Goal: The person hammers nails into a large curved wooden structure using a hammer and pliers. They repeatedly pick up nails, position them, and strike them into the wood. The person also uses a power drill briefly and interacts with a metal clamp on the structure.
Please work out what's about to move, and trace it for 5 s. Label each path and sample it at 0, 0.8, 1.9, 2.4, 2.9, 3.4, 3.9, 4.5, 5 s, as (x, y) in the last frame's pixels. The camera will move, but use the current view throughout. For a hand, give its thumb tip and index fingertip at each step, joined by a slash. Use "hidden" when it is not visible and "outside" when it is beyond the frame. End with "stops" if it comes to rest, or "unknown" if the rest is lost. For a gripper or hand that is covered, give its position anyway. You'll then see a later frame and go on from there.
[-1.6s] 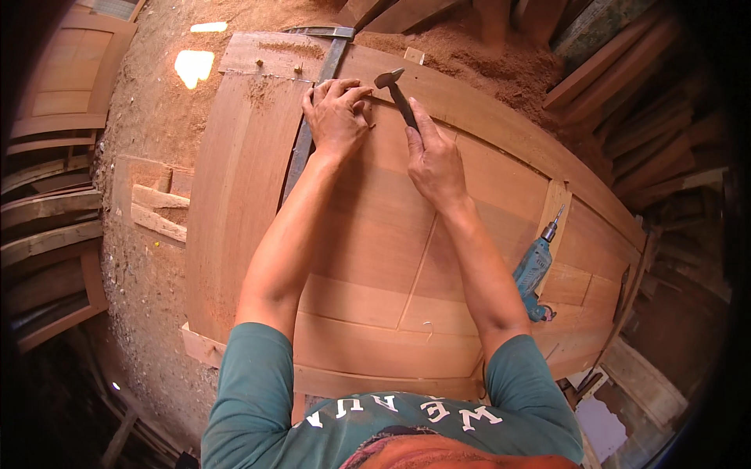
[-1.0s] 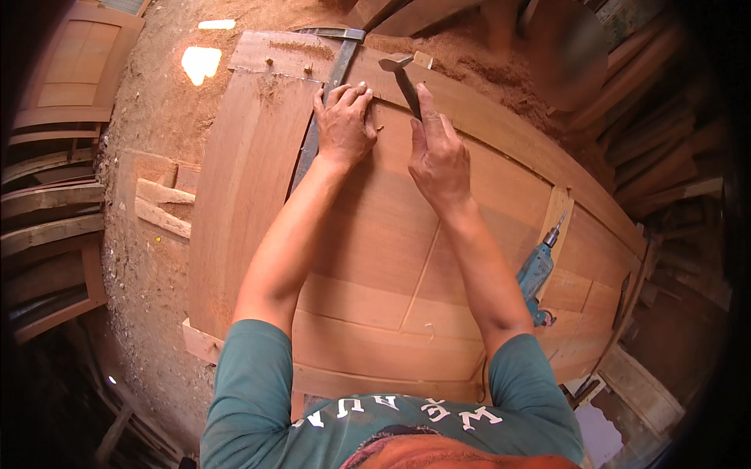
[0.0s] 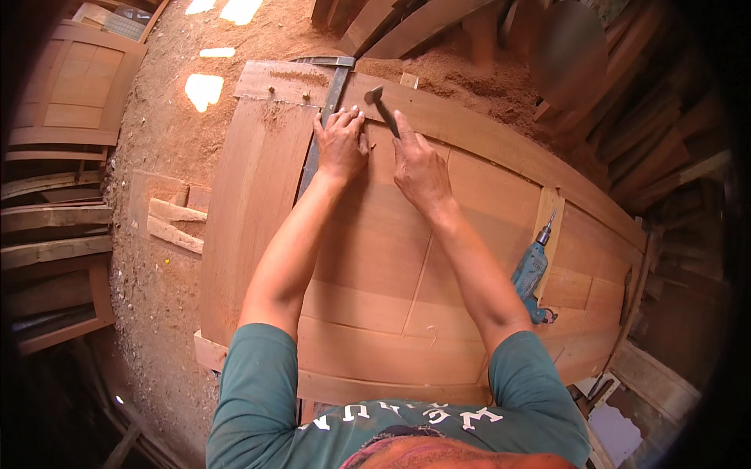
hammer with dark handle: (386, 114) (400, 268) (412, 281) stops
black pincer pliers: hidden (544, 366) (475, 417) (460, 416) (462, 416) (469, 426) (461, 423) (474, 423) (461, 424)
left hand: (360, 133)/(362, 114) (306, 231)/(309, 211) (439, 404)/(441, 401) (450, 391)/(454, 396) (454, 392)/(459, 397) (466, 412)/(470, 402) (483, 398)/(478, 392) (472, 381)/(472, 374) (475, 371)/(476, 364)
right hand: (398, 144)/(401, 116) (445, 284)/(451, 266) (473, 419)/(469, 419) (464, 411)/(461, 412) (466, 411)/(468, 419) (469, 411)/(471, 419) (482, 424)/(480, 407) (492, 384)/(479, 389) (469, 371)/(468, 384)

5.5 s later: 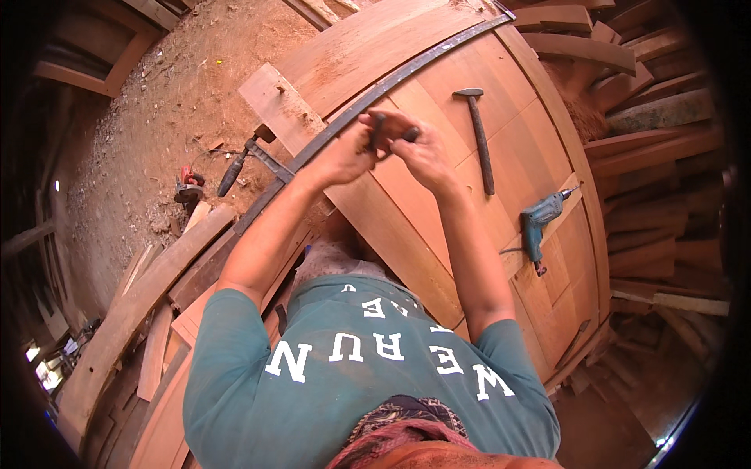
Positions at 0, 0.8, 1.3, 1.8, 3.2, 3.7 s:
black pincer pliers: (387, 134) (352, 128) (349, 128) (326, 119) (535, 53) (525, 33)
left hand: (379, 151)/(391, 147) (350, 136)/(364, 123) (354, 137)/(361, 119) (350, 144)/(351, 125) (520, 59)/(530, 56) (518, 32)/(521, 32)
right hand: (394, 146)/(374, 115) (354, 126)/(338, 99) (341, 113)/(330, 106) (317, 120)/(320, 112) (548, 56)/(547, 27) (538, 24)/(538, 9)

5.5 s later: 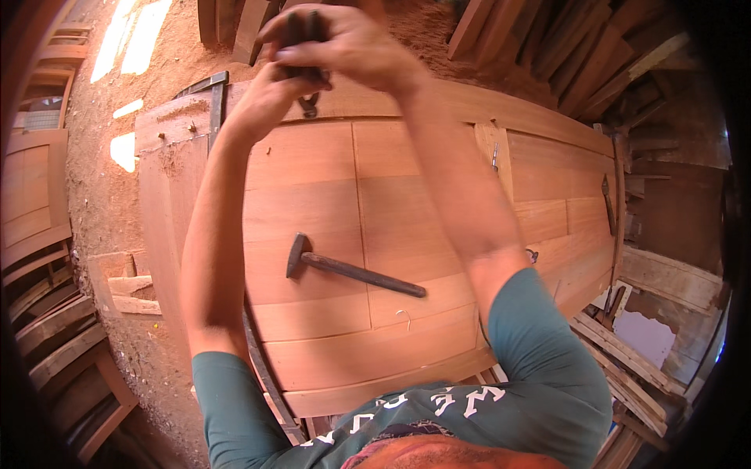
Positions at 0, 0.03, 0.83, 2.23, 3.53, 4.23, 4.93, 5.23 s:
black pincer pliers: (307, 68) (318, 67) (462, 92) (462, 92) (459, 95) (463, 98) (541, 199) (556, 226)
left hand: (317, 81)/(320, 65) (327, 82)/(334, 63) (454, 96)/(463, 92) (458, 98)/(467, 100) (448, 97)/(460, 95) (473, 112)/(470, 98) (385, 136)/(378, 112) (321, 272)/(314, 257)
right hand: (276, 58)/(265, 41) (306, 58)/(280, 42) (490, 87)/(478, 62) (480, 82)/(468, 65) (471, 85)/(460, 67) (461, 55)/(461, 75) (558, 123)/(558, 139) (541, 194)/(545, 193)

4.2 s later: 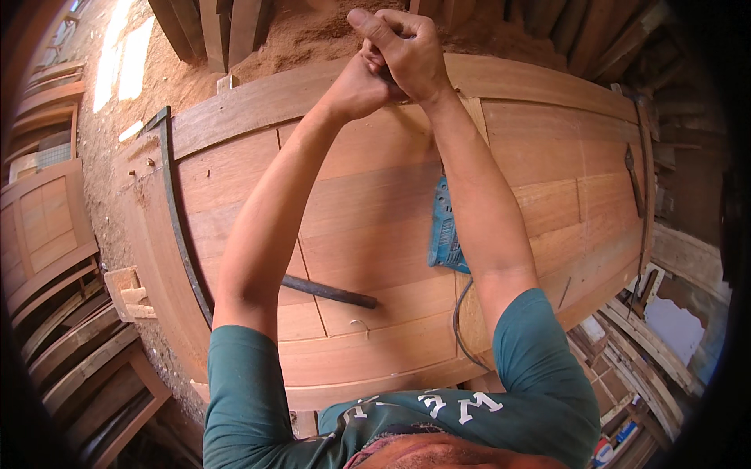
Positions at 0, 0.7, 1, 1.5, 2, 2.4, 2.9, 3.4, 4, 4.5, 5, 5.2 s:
hammer with dark handle: (312, 288) (312, 288) (312, 288) (296, 295) (380, 357) (453, 402) (435, 402) (440, 412) (435, 398) (572, 291) (548, 330) (483, 383)
black pincer pliers: (387, 75) (534, 185) (562, 216) (554, 212) stops
long steel nail used as a punch: (564, 292) (564, 292) (564, 292) (564, 292) (564, 292) (564, 292) (564, 292) (564, 292) (564, 292) (525, 321) (476, 350) (454, 361)
left hand: (413, 87)/(411, 71) (296, 143)/(287, 118) (272, 282)/(263, 268) (328, 352)/(321, 344) (357, 389)/(348, 385) (337, 374)/(328, 366) (340, 361)/(338, 356) (340, 361)/(341, 361) (337, 365)/(338, 366) (353, 391)/(342, 382) (473, 371)/(465, 358) (465, 372)/(465, 361)
right hand: (357, 24)/(367, 49) (534, 83)/(540, 106) (538, 177)/(544, 176) (337, 288)/(333, 271) (411, 345)/(413, 329) (466, 381)/(466, 369) (448, 380)/(444, 370) (449, 386)/(449, 379) (449, 376)/(445, 366) (554, 279)/(561, 277) (520, 320)/(526, 313) (465, 373)/(470, 365)

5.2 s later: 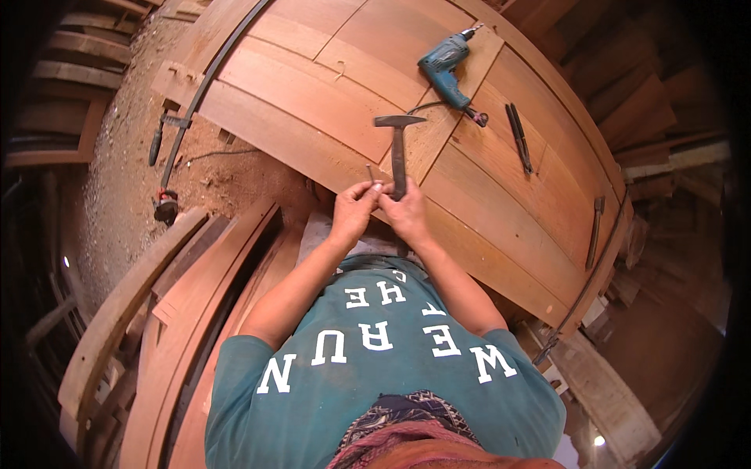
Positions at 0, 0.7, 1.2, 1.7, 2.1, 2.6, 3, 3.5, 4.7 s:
hammer with dark handle: (399, 166) (401, 169) (380, 157) (361, 160) (368, 143) (358, 164) (364, 149) (251, 88) (242, 85)
long steel nail used as a punch: (372, 177) (328, 155) (330, 155) (330, 155) (330, 155) (328, 161) (331, 153) (252, 139) (249, 134)
left hand: (377, 187)/(381, 185) (326, 165)/(323, 163) (327, 167)/(323, 166) (328, 164)/(325, 165) (326, 166)/(323, 162) (328, 169)/(326, 168) (325, 161)/(323, 159) (247, 146)/(245, 143) (242, 140)/(240, 135)
right hand: (376, 190)/(384, 189) (390, 188)/(398, 187) (383, 176)/(386, 166) (372, 179)/(372, 158) (376, 163)/(377, 141) (372, 184)/(370, 161) (375, 169)/(375, 152) (265, 102)/(261, 82) (257, 96)/(251, 77)

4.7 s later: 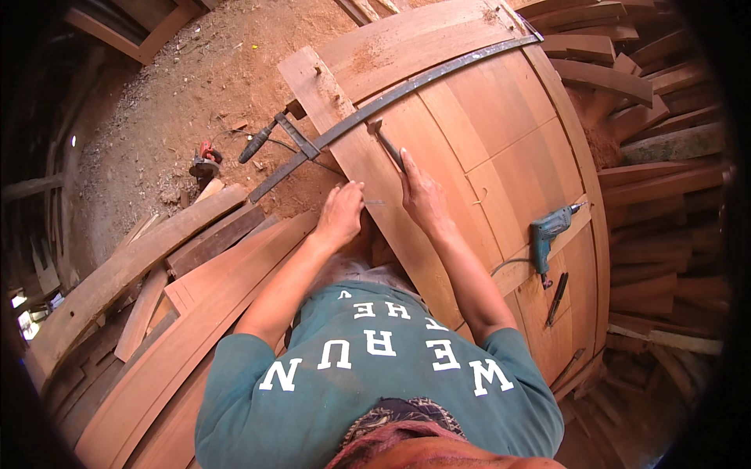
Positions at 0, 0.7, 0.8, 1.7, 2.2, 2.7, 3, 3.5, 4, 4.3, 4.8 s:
hammer with dark handle: (391, 150) (414, 151) (415, 154) (402, 153) (401, 149) (420, 154) (541, 208) (535, 214) (517, 248) (524, 231) (547, 296)
teal power drill: (548, 230) (548, 230) (548, 230) (548, 230) (548, 230) (548, 230) (548, 230) (549, 221) (535, 248) (539, 242) (544, 298)
long steel nail used as a punch: (372, 203) (359, 151) (362, 149) (363, 146) (363, 147) (398, 142) (419, 140) (452, 137) (483, 113) (479, 110) (478, 110)
left hand: (359, 201)/(359, 193) (353, 157)/(350, 155) (355, 156)/(352, 154) (356, 155)/(353, 152) (357, 156)/(355, 154) (348, 147)/(345, 148) (333, 122)/(333, 121) (447, 141)/(441, 141) (477, 111)/(476, 109) (472, 109)/(471, 105) (471, 108)/(469, 105)
right hand: (402, 174)/(404, 150) (417, 174)/(422, 152) (420, 176)/(424, 154) (407, 175)/(411, 152) (402, 174)/(407, 148) (422, 176)/(429, 159) (527, 214)/(538, 218) (524, 227)/(533, 229) (508, 263)/(518, 266) (515, 243)/(524, 248) (536, 296)/(541, 305)

